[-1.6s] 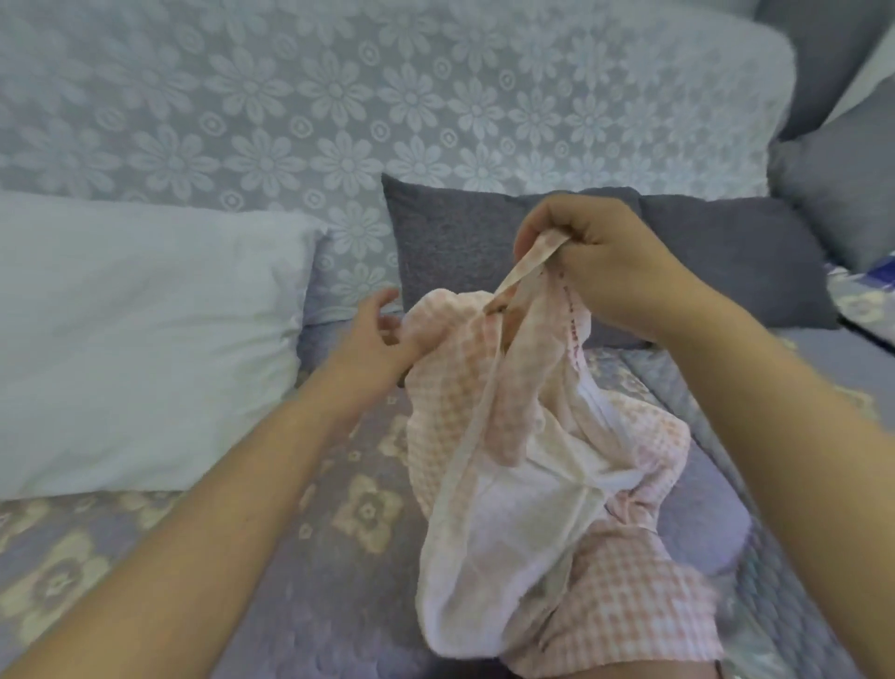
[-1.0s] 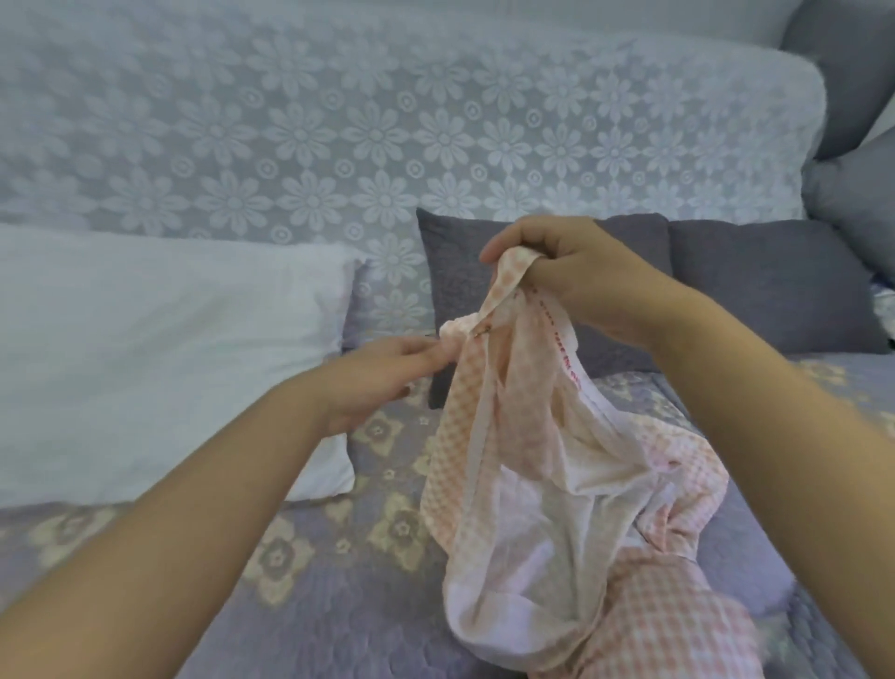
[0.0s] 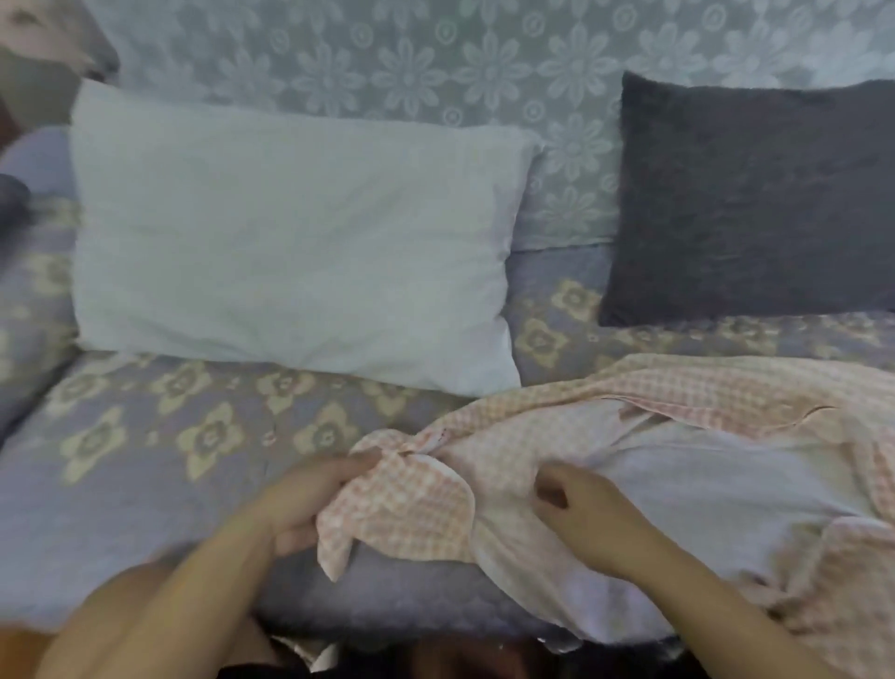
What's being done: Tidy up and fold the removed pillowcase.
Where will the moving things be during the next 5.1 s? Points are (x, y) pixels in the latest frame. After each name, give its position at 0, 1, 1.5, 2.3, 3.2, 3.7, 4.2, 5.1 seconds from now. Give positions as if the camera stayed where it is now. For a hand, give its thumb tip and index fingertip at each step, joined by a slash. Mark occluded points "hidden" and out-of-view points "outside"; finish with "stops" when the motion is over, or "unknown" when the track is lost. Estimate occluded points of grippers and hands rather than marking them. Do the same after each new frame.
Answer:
pink checked pillowcase: (657, 497) (595, 497) (597, 499) (588, 488) (653, 495) (638, 495) (631, 506) (612, 499)
left hand: (380, 457)/(396, 467) (385, 435)/(395, 446) (381, 442)/(398, 444) (388, 426)/(372, 457) (371, 335)/(373, 380) (330, 356)/(331, 397) (396, 495)/(396, 473) (382, 462)/(384, 484)
right hand: (536, 494)/(543, 510) (392, 466)/(388, 451) (388, 467)/(401, 463) (421, 439)/(418, 467) (471, 374)/(466, 408) (454, 407)/(444, 424) (436, 487)/(429, 468) (438, 452)/(434, 461)

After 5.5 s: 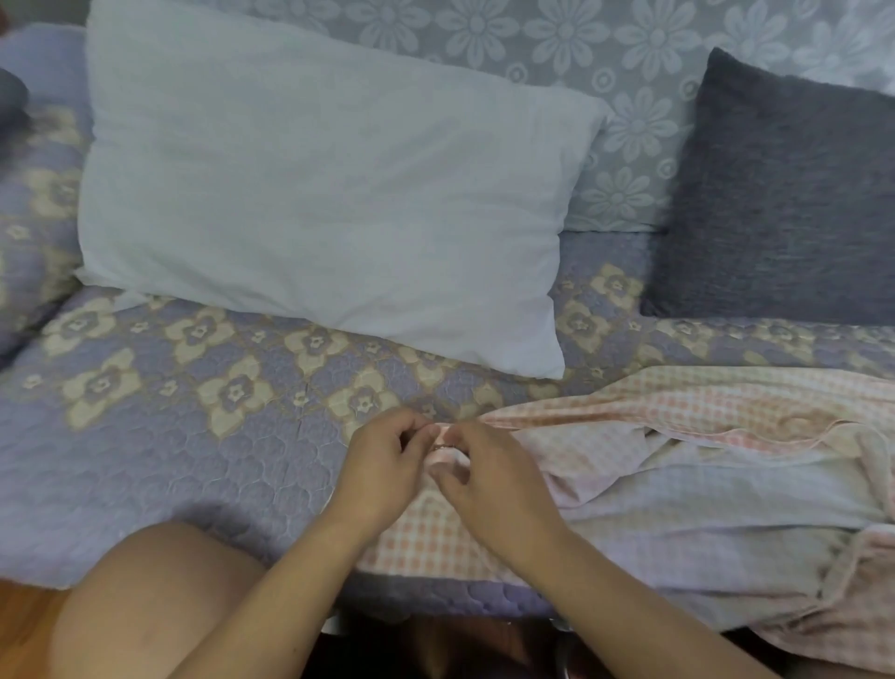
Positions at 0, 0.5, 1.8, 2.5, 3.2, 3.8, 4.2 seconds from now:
pink checked pillowcase: (678, 490) (694, 489) (729, 26) (643, 36) (534, 143) (471, 337) (449, 333)
left hand: (431, 424)/(437, 445) (436, 415)/(442, 416) unknown
right hand: (433, 458)/(441, 442) (452, 449)/(449, 416) outside outside (829, 148)/(816, 150) (621, 380)/(627, 380) (662, 353)/(671, 344)

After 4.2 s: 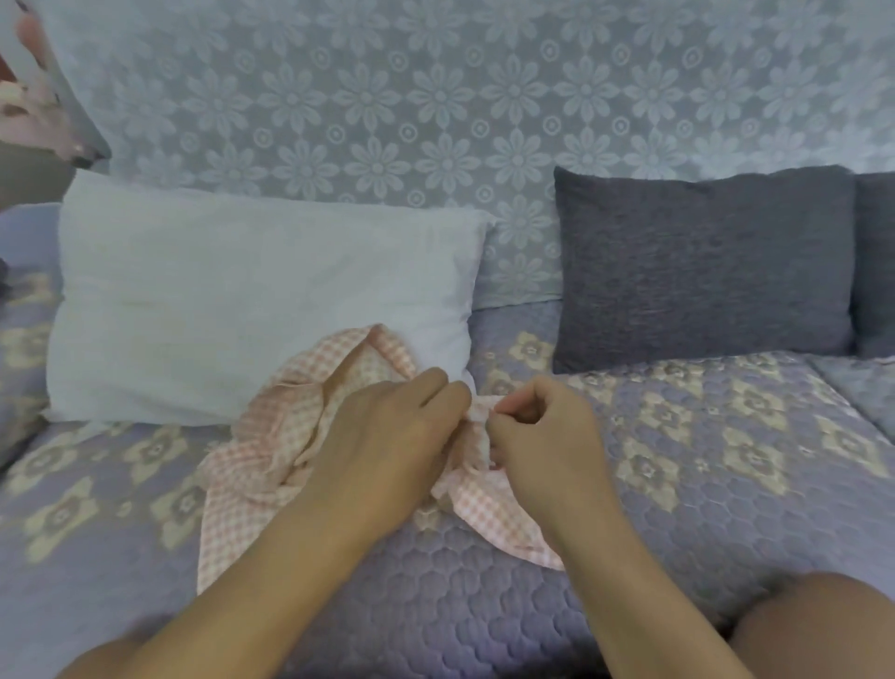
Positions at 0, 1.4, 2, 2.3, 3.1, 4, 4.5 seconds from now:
pink checked pillowcase: (319, 434) (465, 482) (495, 440) (502, 475) (550, 186) (568, 303) (491, 283)
left hand: (443, 418)/(443, 423) (250, 577)/(250, 550) (158, 312)/(169, 303) (230, 377)/(251, 348) outside outside outside
right hand: (495, 421)/(495, 415) (691, 465)/(696, 466) (850, 338)/(862, 346) (797, 405)/(790, 405) outside outside (613, 278)/(597, 277)

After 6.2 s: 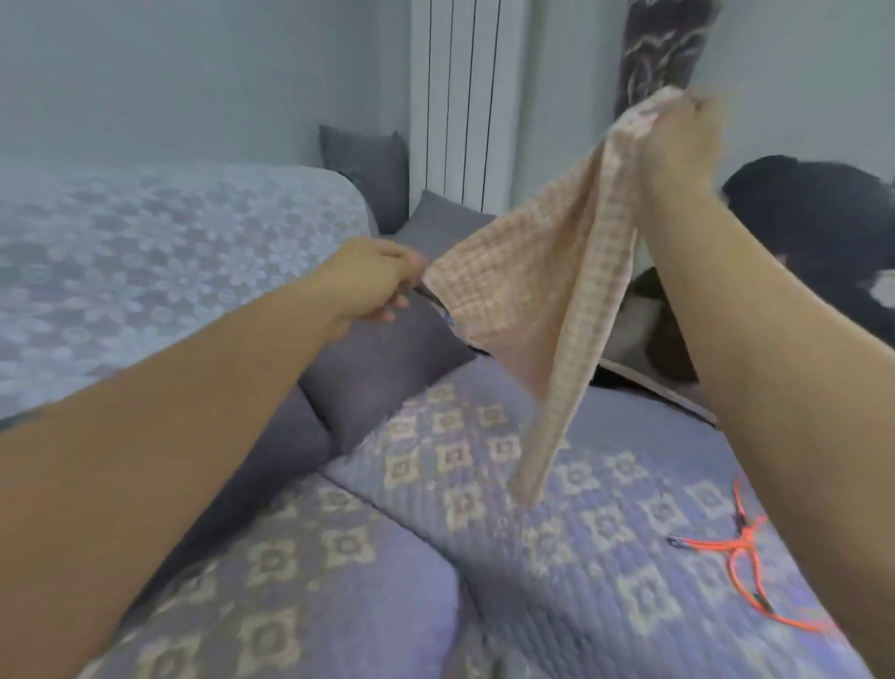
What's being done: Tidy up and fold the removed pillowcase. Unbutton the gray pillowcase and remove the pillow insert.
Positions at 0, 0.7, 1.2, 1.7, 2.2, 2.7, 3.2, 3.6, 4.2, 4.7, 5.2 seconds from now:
gray zippered pillowcase: hidden (158, 476) (114, 475) outside outside outside outside outside outside outside outside
left hand: (417, 267)/(426, 271) outside outside unknown
right hand: (651, 114)/(647, 111) (213, 481)/(235, 446) (212, 392)/(213, 351) unknown

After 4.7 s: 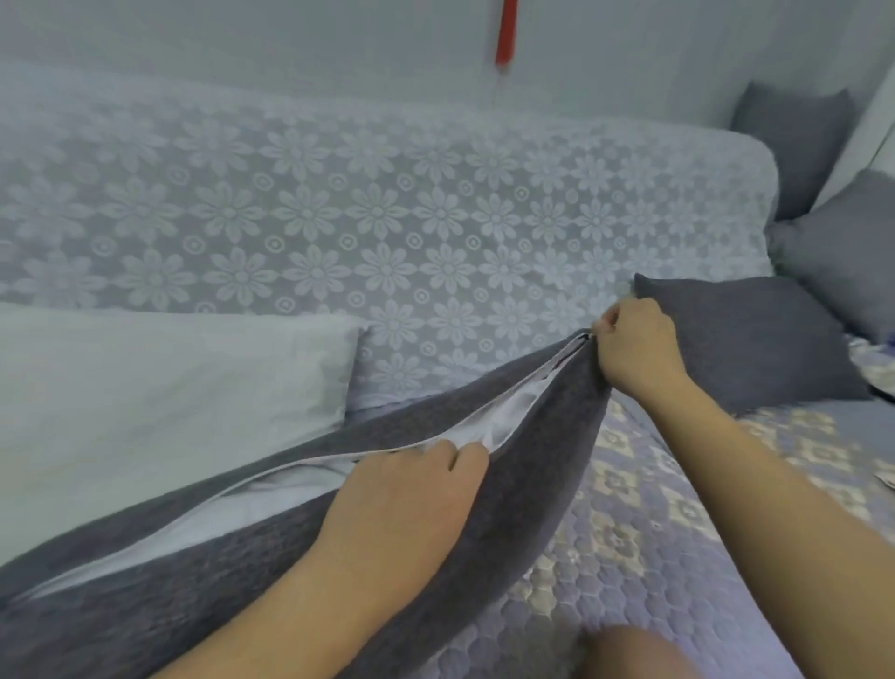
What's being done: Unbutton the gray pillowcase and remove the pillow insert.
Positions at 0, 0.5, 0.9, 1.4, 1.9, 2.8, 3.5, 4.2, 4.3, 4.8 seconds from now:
gray zippered pillowcase: (336, 560) (250, 516) (188, 635) (223, 584) (209, 594) (254, 649) outside outside outside outside
white pillow insert with red piping: (322, 483) (371, 313) (261, 491) (258, 444) (269, 470) (304, 507) (347, 467) (321, 531) stops
left hand: (443, 496)/(448, 486) (322, 324)/(286, 332) outside/(329, 677) (450, 450)/(455, 424) (489, 473)/(459, 399) (427, 437)/(419, 415) outside outside outside outside
right hand: (596, 320)/(605, 326) (513, 318)/(497, 276) (466, 445)/(474, 384) (511, 415)/(500, 394) (500, 446)/(482, 439) (489, 488)/(485, 435) (179, 480)/(105, 477) (51, 630)/(43, 540) (48, 643)/(37, 540) (79, 630)/(71, 587)

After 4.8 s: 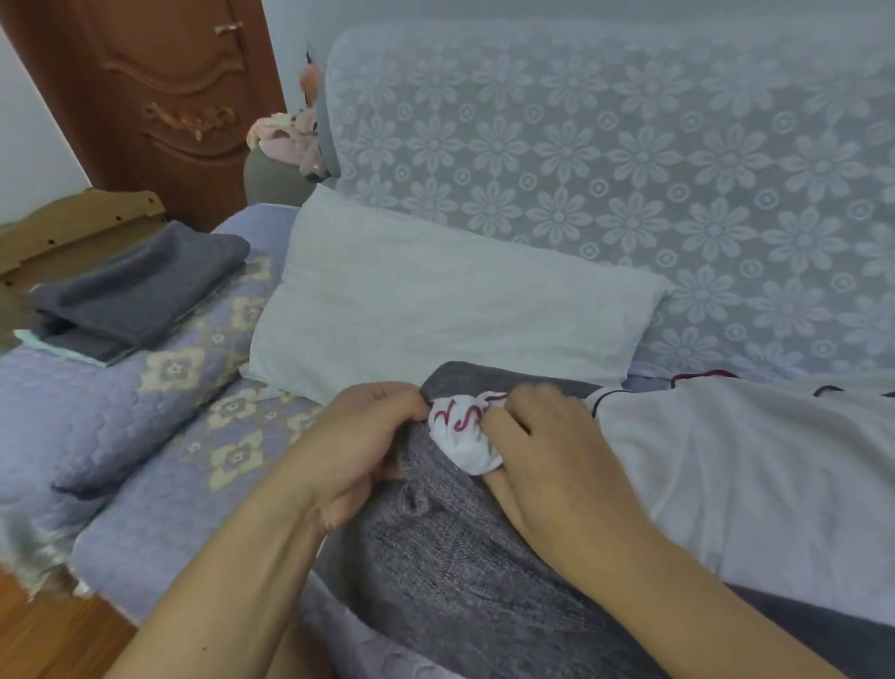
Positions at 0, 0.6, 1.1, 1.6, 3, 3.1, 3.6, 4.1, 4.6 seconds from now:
gray zippered pillowcase: (496, 595) (491, 608) (558, 586) (516, 606) (680, 625) (669, 629) (655, 625) (659, 623) (702, 590)
white pillow insert with red piping: (706, 483) (724, 509) (775, 497) (795, 583) (757, 499) (757, 506) (731, 507) (728, 474) (802, 490)
left hand: (429, 421)/(443, 419) (428, 440)/(419, 459) (422, 421)/(422, 411) (419, 434)/(432, 435) (463, 415)/(466, 420) (461, 423)/(464, 431) (479, 473)/(474, 472) (463, 470)/(454, 491) (478, 442)/(479, 475)
right hand: (484, 464)/(492, 432) (471, 488)/(483, 481) (552, 394)/(562, 384) (544, 501)/(552, 484) (787, 354)/(784, 385) (742, 352)/(735, 365) (582, 371)/(589, 352) (467, 446)/(523, 436) (610, 371)/(673, 390)

